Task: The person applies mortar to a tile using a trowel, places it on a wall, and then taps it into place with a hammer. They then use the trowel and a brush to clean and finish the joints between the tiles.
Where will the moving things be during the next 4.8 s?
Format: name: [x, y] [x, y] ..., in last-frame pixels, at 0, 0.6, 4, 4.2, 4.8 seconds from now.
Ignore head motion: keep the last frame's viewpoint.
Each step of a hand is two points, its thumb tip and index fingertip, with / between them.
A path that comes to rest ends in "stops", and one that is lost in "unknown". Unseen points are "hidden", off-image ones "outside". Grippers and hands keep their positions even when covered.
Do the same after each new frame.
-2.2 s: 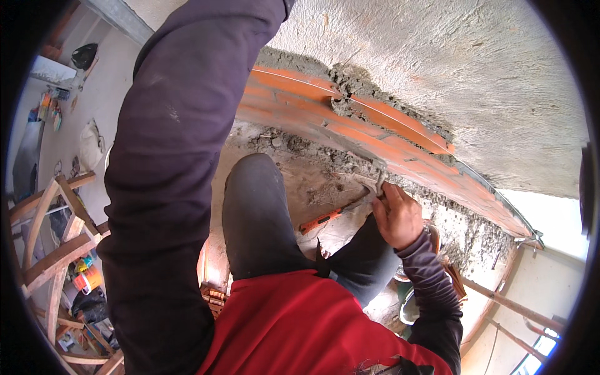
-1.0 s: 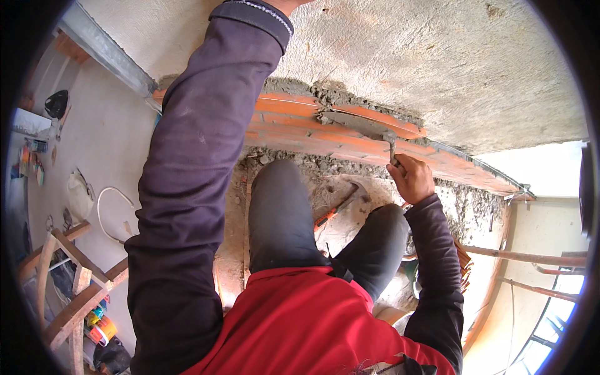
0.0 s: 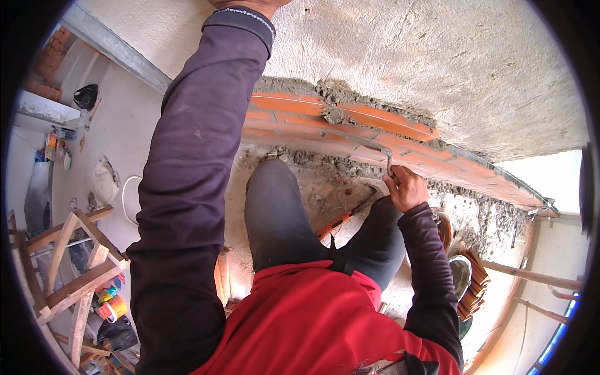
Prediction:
steel trowel with wooden handle: [373, 148] [355, 158] [409, 124] [381, 147] [347, 146]
right hand: [387, 176]/[395, 173] [382, 180]/[386, 173] [445, 156]/[450, 150] [409, 181]/[410, 190] [348, 184]/[356, 180]

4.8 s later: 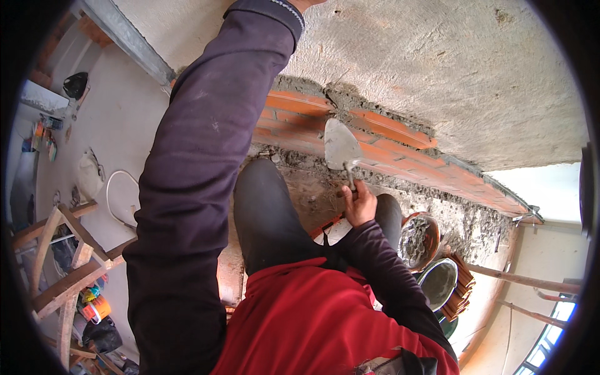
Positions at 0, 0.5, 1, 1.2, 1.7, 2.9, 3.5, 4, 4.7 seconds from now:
steel trowel with wooden handle: [343, 150] [364, 144] [353, 143] [357, 156] [395, 111] [388, 100] [388, 101] [371, 150] [354, 141]
right hand: [342, 187]/[351, 184] [370, 176]/[380, 177] [358, 175]/[367, 175] [372, 187]/[381, 185] [419, 146]/[432, 143] [413, 140]/[428, 136] [412, 138]/[426, 136] [394, 189]/[401, 186] [372, 178]/[377, 172]

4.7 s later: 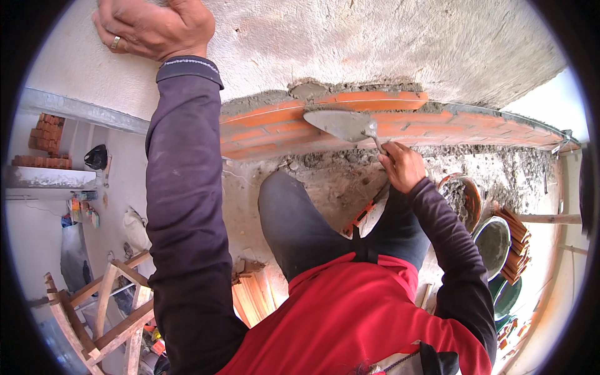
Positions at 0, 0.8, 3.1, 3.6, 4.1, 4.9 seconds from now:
steel trowel with wooden handle: [351, 126] [366, 126] [452, 338] [448, 328] [493, 324] [377, 119]
right hand: [381, 156]/[385, 148] [394, 152]/[398, 146] [447, 353]/[446, 357] [438, 339]/[432, 342] [477, 341]/[478, 345] [422, 123]/[427, 126]

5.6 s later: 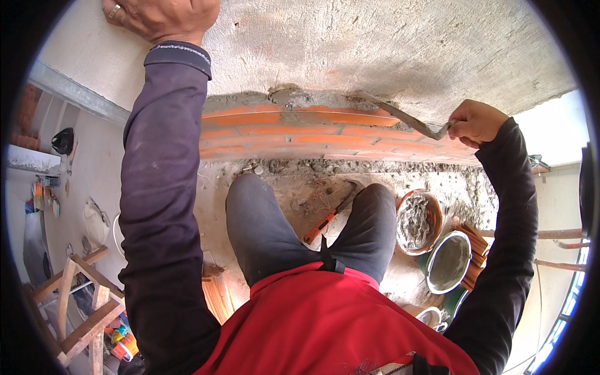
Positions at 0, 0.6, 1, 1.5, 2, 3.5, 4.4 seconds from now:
steel trowel with wooden handle: [412, 122] [422, 133] [356, 136] [413, 133] [397, 136] [333, 152] [333, 143]
right hand: [452, 134]/[458, 141] [460, 147]/[465, 154] [401, 145]/[406, 143] [450, 152]/[452, 153] [442, 152]/[448, 149] [370, 187]/[374, 177] [363, 171]/[368, 167]

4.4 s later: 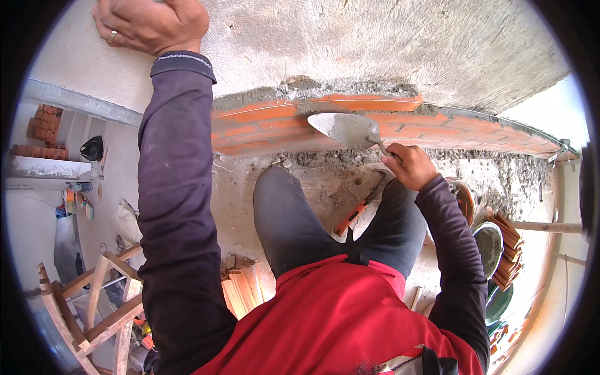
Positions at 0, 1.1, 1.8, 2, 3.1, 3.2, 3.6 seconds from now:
steel trowel with wooden handle: [354, 131] [442, 303] [438, 369] [437, 360] [444, 235] [441, 232] [458, 243]
left hand: outside [175, 49]/[139, 32] [286, 348]/[283, 311] [296, 345]/[290, 307] outside/[399, 364] outside/[400, 363] outside/[397, 362]
right hand: [386, 159]/[392, 154] [421, 336]/[418, 331] outside [417, 372]/[414, 372] [435, 252]/[429, 250] [434, 249]/[426, 248] [445, 283]/[446, 270]

